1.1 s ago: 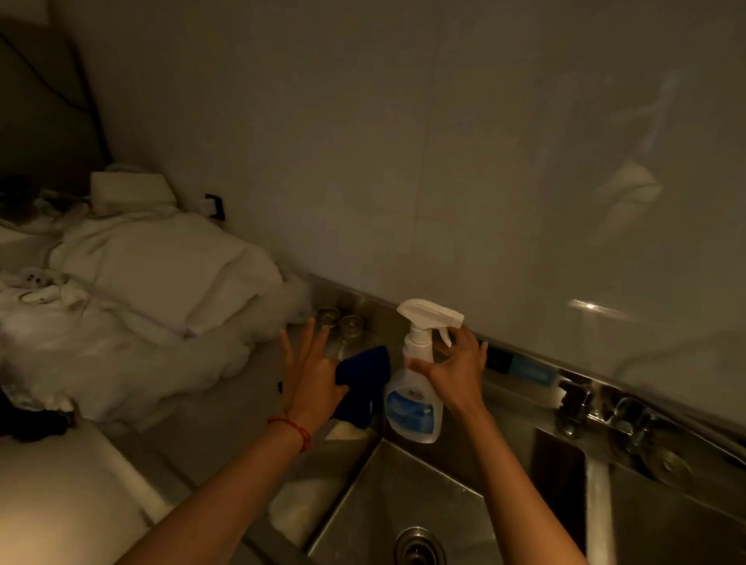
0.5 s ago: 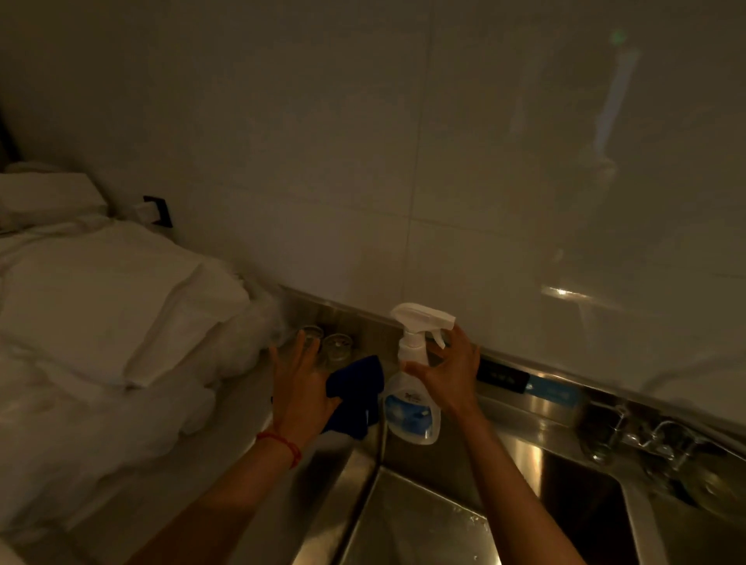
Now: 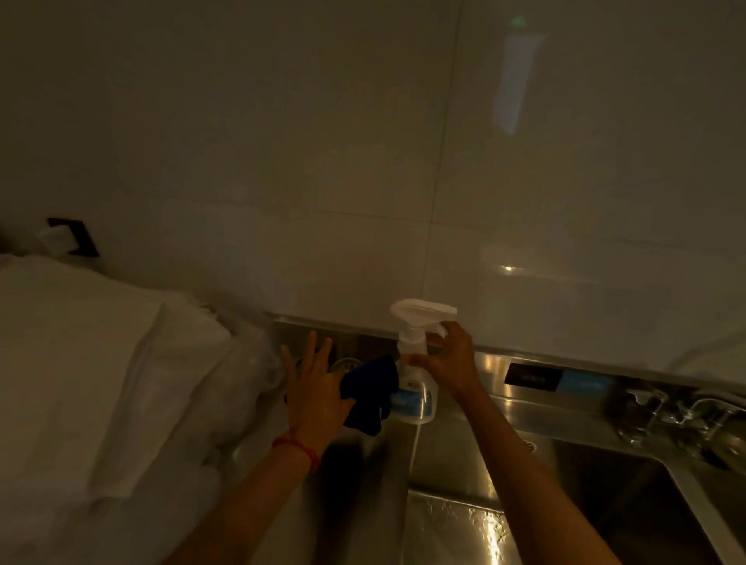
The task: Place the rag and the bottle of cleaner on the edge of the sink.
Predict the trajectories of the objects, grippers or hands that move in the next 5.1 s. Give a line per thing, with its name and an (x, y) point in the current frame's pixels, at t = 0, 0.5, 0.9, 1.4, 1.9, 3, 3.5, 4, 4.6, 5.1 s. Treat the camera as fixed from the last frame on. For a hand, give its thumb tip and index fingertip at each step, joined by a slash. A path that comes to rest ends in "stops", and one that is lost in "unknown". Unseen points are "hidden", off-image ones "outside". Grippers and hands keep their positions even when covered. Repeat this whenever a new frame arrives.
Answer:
white spray bottle with blue label: (414, 370) (390, 355) (385, 350) (390, 349) (394, 348) (391, 344) stops
dark blue rag: (366, 393) (346, 372) (339, 372) (341, 375) (343, 376) (356, 382) (367, 399) (372, 409) (363, 438) (366, 438)
left hand: (358, 384)/(350, 376) (328, 379)/(325, 371) (325, 369)/(322, 362) (329, 374)/(324, 362) (331, 376)/(324, 363) (337, 408)/(334, 379) (343, 430)/(347, 386) (350, 426)/(351, 386) (360, 426)/(343, 412) (347, 455)/(350, 419)
right hand: (401, 359)/(426, 320) (371, 339)/(399, 306) (370, 332)/(389, 302) (382, 330)/(400, 308) (396, 372)/(419, 355) (393, 353)/(402, 345) (365, 396)/(368, 357) (368, 404)/(367, 377) (358, 434)/(363, 386) (359, 433)/(374, 382)

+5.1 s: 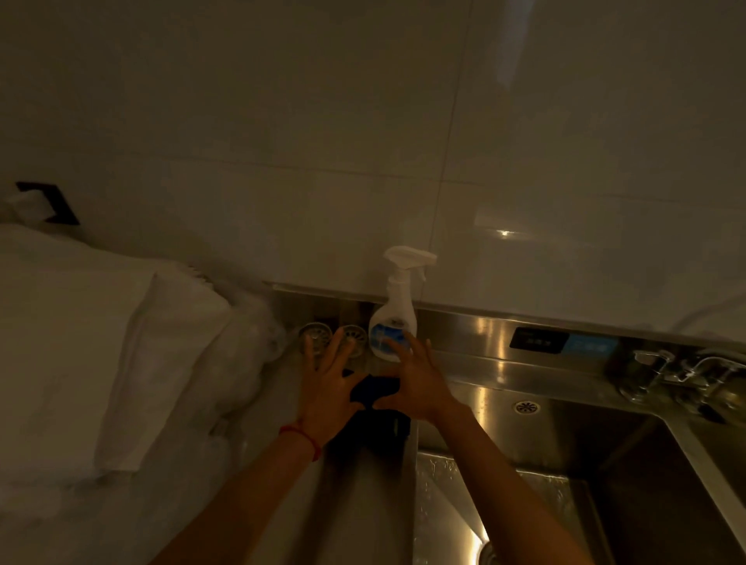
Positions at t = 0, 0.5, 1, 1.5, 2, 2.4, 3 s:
dark blue rag: (377, 404) (377, 409) (377, 409) (369, 406) (360, 400) (363, 410) (369, 410)
left hand: (358, 421)/(360, 386) (355, 445)/(363, 404) (358, 450)/(360, 401) (334, 454)/(340, 402) (335, 441)/(342, 399) (347, 414)/(338, 389) (361, 408)/(357, 378)
right hand: (370, 400)/(382, 349) (388, 418)/(392, 390) (381, 435)/(392, 392) (383, 436)/(394, 394) (358, 437)/(374, 406) (376, 394)/(390, 382) (377, 398)/(386, 392)

